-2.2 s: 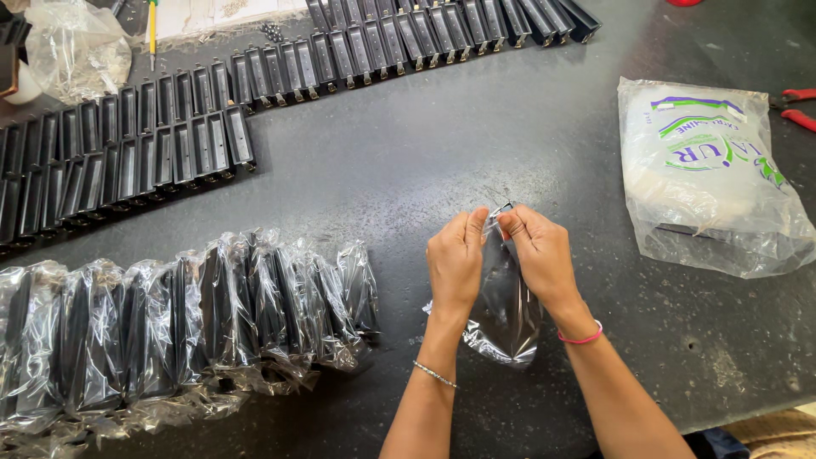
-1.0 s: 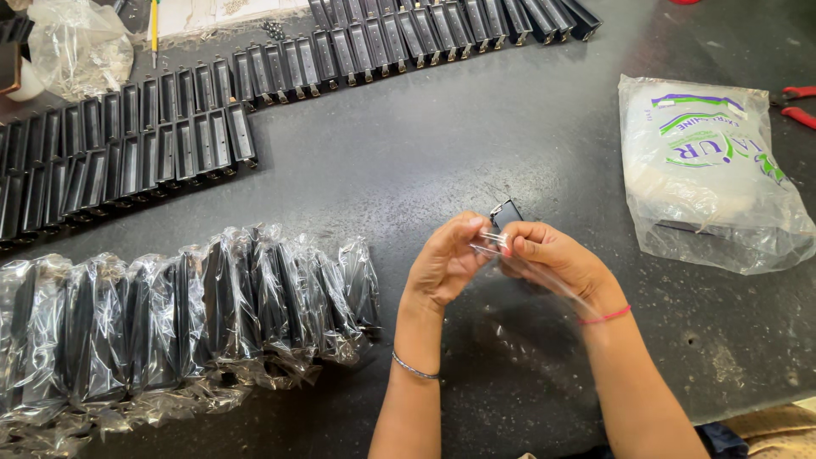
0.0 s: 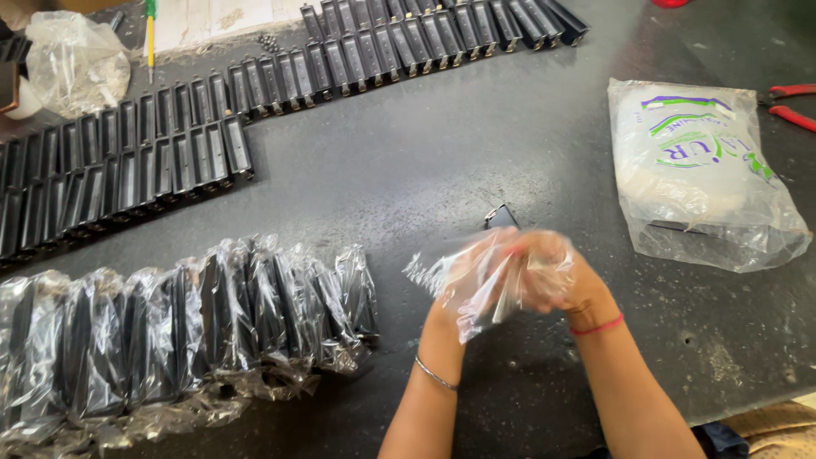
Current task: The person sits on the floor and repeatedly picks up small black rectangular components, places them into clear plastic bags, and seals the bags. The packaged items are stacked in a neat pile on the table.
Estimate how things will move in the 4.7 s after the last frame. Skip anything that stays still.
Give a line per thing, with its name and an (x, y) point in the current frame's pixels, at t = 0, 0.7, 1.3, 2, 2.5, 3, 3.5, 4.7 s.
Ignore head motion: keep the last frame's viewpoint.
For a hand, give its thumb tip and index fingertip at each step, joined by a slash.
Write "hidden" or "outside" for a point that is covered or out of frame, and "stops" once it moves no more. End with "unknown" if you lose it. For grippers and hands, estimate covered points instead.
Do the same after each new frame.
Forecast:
small clear plastic bag: (491, 278) (574, 212) (559, 202) (434, 204) (435, 193) (433, 190) (456, 196) (486, 238)
black rectangular battery holder pack: (506, 227) (506, 227) (506, 227) (513, 240) (517, 247) (584, 200) (523, 236) (485, 232)
left hand: (504, 241)/(504, 247) (557, 274)/(549, 288) (557, 269)/(559, 220) (444, 225)/(445, 206) (447, 209)/(441, 209) (446, 209)/(443, 199) (480, 219)/(483, 204) (534, 248)/(534, 223)
right hand: (526, 259)/(504, 248) (535, 195)/(571, 169) (532, 209)/(562, 164) (484, 236)/(477, 201) (520, 252)/(542, 249) (587, 200)/(586, 212) (528, 225)/(531, 243) (509, 232)/(507, 231)

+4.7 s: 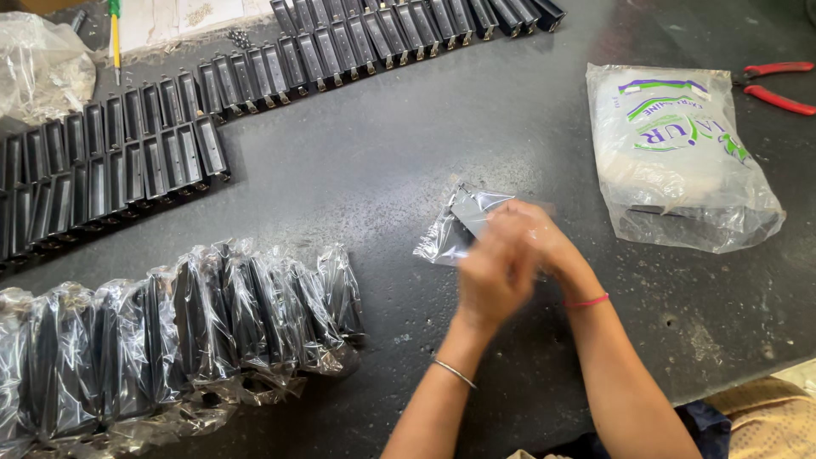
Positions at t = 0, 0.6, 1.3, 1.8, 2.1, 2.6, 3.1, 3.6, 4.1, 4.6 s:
small clear plastic bag: (469, 229) (488, 229) (474, 245) (474, 241) (467, 215) (475, 198) (462, 234) (468, 236) (468, 247) (474, 230)
black rectangular battery holder pack: (469, 223) (477, 230) (474, 249) (469, 245) (475, 224) (483, 213) (467, 239) (472, 243) (468, 248) (470, 231)
left hand: (516, 237)/(515, 212) (460, 225)/(473, 204) (471, 215)/(426, 203) (458, 206)/(458, 210) (447, 194)/(448, 197) (475, 219)/(448, 197) (445, 207)/(441, 200) (462, 216)/(457, 196) (467, 212)/(464, 198) (474, 219)/(458, 207)
right hand: (493, 222)/(491, 221) (496, 224)/(485, 218) (538, 199)/(533, 202) (506, 215)/(500, 208) (495, 212)/(486, 205) (499, 203)/(492, 194) (479, 227)/(469, 212) (484, 225)/(471, 209) (483, 231)/(472, 226) (497, 210)/(487, 191)

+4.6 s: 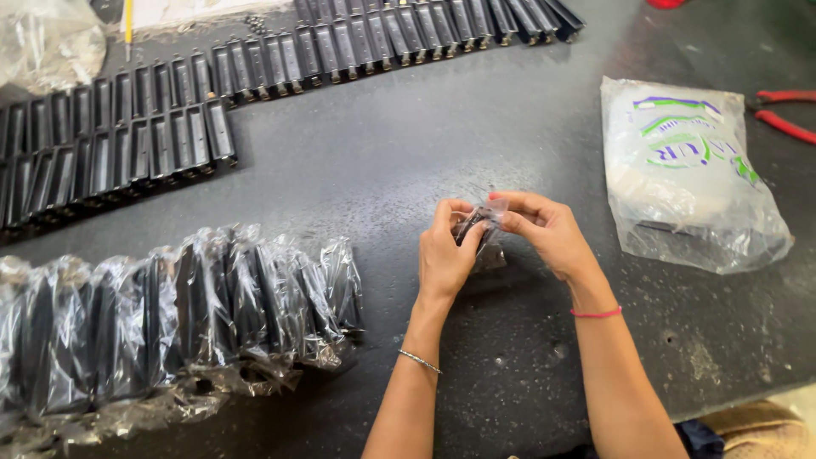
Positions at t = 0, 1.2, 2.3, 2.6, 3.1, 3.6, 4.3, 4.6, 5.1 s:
small clear plastic bag: (479, 233) (483, 232) (489, 237) (486, 234) (482, 231) (483, 231) (490, 232) (500, 223) (357, 264)
black rectangular battery holder pack: (476, 235) (479, 237) (484, 240) (480, 237) (479, 236) (480, 234) (487, 236) (501, 227) (358, 266)
left hand: (481, 222)/(466, 209) (475, 233)/(486, 211) (486, 239)/(496, 217) (482, 236)/(482, 211) (472, 238)/(491, 215) (479, 230)/(487, 213) (488, 231)/(491, 208) (494, 228)/(501, 204) (373, 216)/(371, 193)
right hand: (505, 215)/(496, 196) (495, 210)/(478, 213) (503, 227)/(486, 216) (499, 219)/(484, 213) (493, 211)/(481, 210) (496, 233)/(482, 216) (505, 217)/(491, 214) (517, 209)/(504, 207) (496, 205)/(483, 197)

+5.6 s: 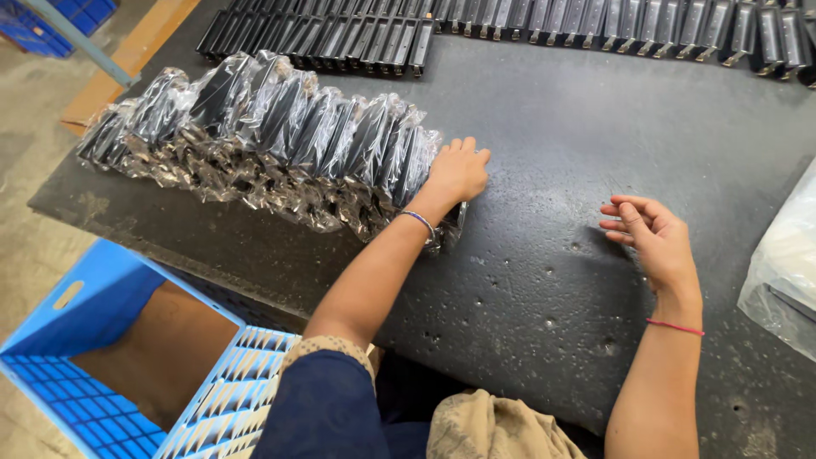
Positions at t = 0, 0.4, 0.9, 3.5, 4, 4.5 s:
left hand: (484, 173)/(483, 160) (480, 180)/(479, 173) (503, 179)/(497, 164) unknown
right hand: (626, 205)/(615, 199) (623, 207)/(613, 203) (622, 194)/(613, 196) (653, 239)/(646, 239) (810, 400)/outside (800, 317)/outside

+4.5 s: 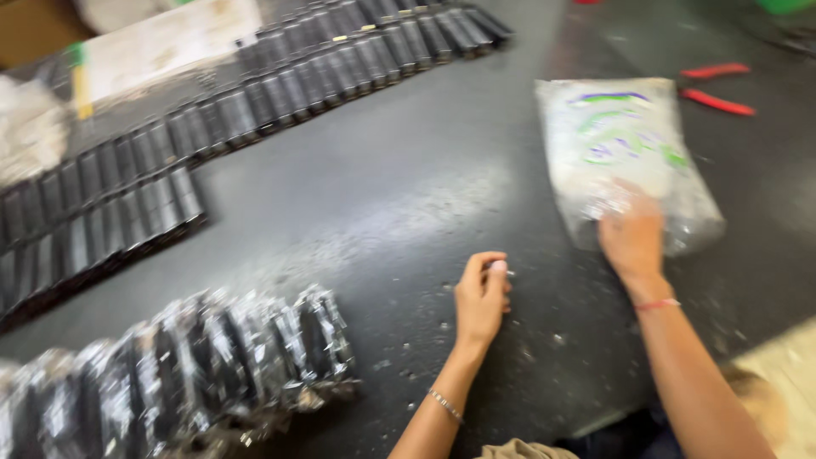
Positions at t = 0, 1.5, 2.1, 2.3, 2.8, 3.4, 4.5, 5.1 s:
set of four black battery holders: (389, 48) (400, 51) (485, 214) (500, 242) stops
set of four black battery holders: (325, 74) (325, 74) (325, 74) (325, 74) (325, 74) (330, 74) (380, 198) (417, 276)
left hand: (497, 261)/(500, 256) (420, 73)/(429, 67) (513, 250)/(523, 238) (528, 287)/(539, 269) (411, 111)/(387, 75) (380, 90)/(360, 64) (408, 232)/(414, 218) (456, 322)/(462, 299)
right hand: (605, 212)/(606, 189) (601, 211)/(606, 191) (597, 202)/(603, 193) (599, 203)/(606, 193) (601, 209)/(609, 196) (609, 214)/(622, 200) (600, 200)/(603, 186) (620, 209)/(622, 208)

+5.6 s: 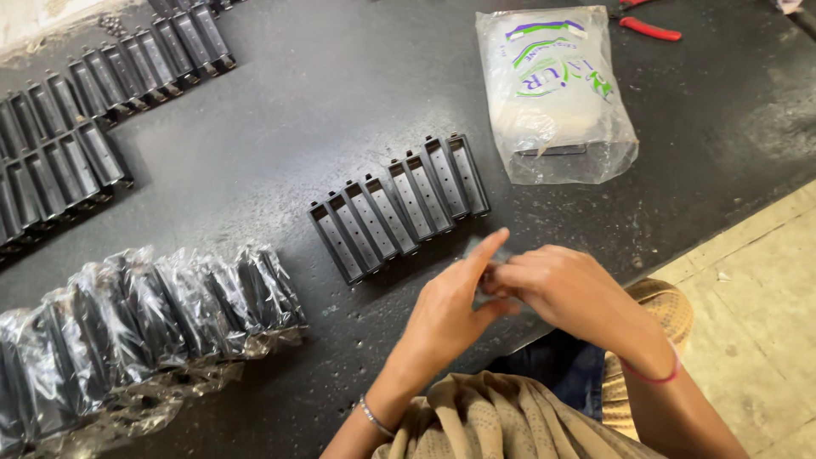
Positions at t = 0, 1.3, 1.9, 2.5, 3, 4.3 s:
small clear plastic bag: (491, 272) (437, 327) (458, 323) (444, 328) (448, 322) (416, 346)
left hand: (507, 303)/(497, 230) (415, 276)/(413, 270) (410, 267)/(417, 266) (403, 249)/(413, 262) (401, 245)/(406, 263) (406, 244)/(411, 258)
right hand: (510, 286)/(496, 275) (447, 285)/(443, 276) (450, 265)/(451, 271) (446, 268)/(442, 268) (451, 254)/(448, 255) (461, 280)/(457, 285)

